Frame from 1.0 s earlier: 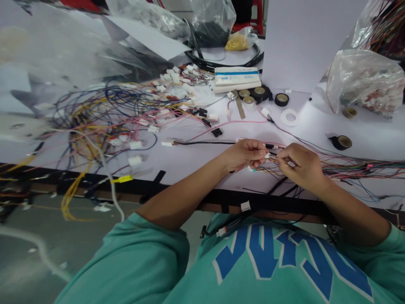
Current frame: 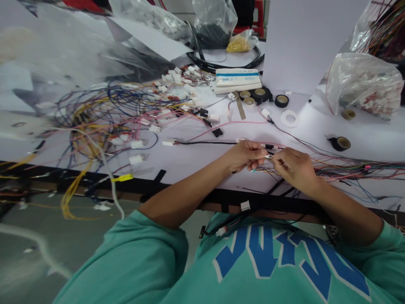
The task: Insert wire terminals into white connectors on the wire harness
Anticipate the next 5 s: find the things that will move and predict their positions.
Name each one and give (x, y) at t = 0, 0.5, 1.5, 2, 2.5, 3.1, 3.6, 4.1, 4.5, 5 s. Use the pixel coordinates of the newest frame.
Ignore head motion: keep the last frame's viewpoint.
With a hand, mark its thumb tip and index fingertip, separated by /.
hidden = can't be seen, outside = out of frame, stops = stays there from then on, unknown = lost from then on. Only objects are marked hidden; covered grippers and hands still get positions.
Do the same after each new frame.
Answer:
left hand: (273, 152)/(266, 156) (273, 153)/(267, 158) (274, 152)/(266, 157) (257, 153)/(256, 153) (266, 160)/(262, 148) (274, 157)/(270, 151) (270, 152)/(267, 150) (269, 153)/(266, 148) stops
right hand: (277, 159)/(276, 167) (275, 159)/(275, 169) (274, 157)/(272, 165) (274, 153)/(267, 151) (275, 153)/(271, 153) (273, 154)/(271, 157) (270, 159)/(266, 151) (272, 152)/(272, 161) (271, 154)/(270, 162) (269, 157)/(267, 161)

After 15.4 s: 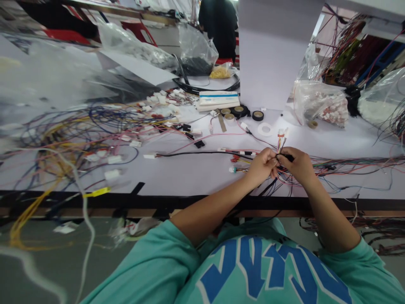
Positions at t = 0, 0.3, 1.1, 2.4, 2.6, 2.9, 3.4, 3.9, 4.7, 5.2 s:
black electrical tape roll: (288, 157) (289, 157) (290, 159) (291, 164) (285, 162) (280, 159) (273, 154) (277, 170) (281, 160) (267, 170)
left hand: (276, 162)/(274, 159) (280, 159)/(276, 161) (283, 155)/(277, 161) (277, 167)/(284, 164) (282, 165)/(276, 163) (275, 159)/(272, 156) (282, 164)/(278, 153) (277, 161)/(273, 160) (272, 157)/(273, 162) (273, 157)/(273, 161)
right hand: (279, 157)/(278, 161) (280, 158)/(279, 162) (283, 160)/(273, 156) (283, 150)/(284, 150) (280, 153)/(281, 155) (273, 155)/(276, 157) (278, 149)/(280, 152) (267, 154)/(275, 155) (279, 160)/(275, 156) (270, 162)/(268, 160)

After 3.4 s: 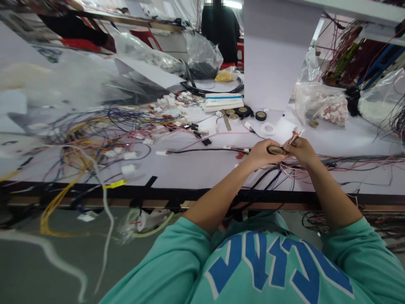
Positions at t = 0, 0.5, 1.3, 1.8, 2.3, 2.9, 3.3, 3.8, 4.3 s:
black electrical tape roll: (275, 150) (279, 166) (284, 157) (270, 166) (285, 164) (272, 166) (272, 170) (285, 160) (279, 160)
left hand: (284, 160)/(280, 150) (279, 157)/(275, 156) (275, 154)/(275, 159) (276, 154)/(275, 158) (275, 151)/(275, 155) (280, 151)/(281, 153) (280, 157)/(272, 166) (278, 159)/(275, 163) (282, 158)/(281, 156)
right hand: (280, 147)/(283, 149) (270, 150)/(277, 151) (281, 157)/(278, 154) (273, 158)/(270, 157) (280, 173)/(277, 166) (277, 161)/(272, 160) (277, 176)/(269, 173) (284, 161)/(280, 158) (277, 158)/(279, 162)

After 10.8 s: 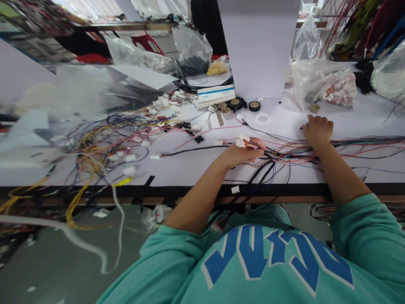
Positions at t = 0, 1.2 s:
multicolored wire harness with white connectors: (272, 155) (263, 156)
left hand: (264, 154)/(265, 151) (238, 155)/(234, 159)
right hand: (302, 124)/(304, 118) (267, 162)/(266, 153)

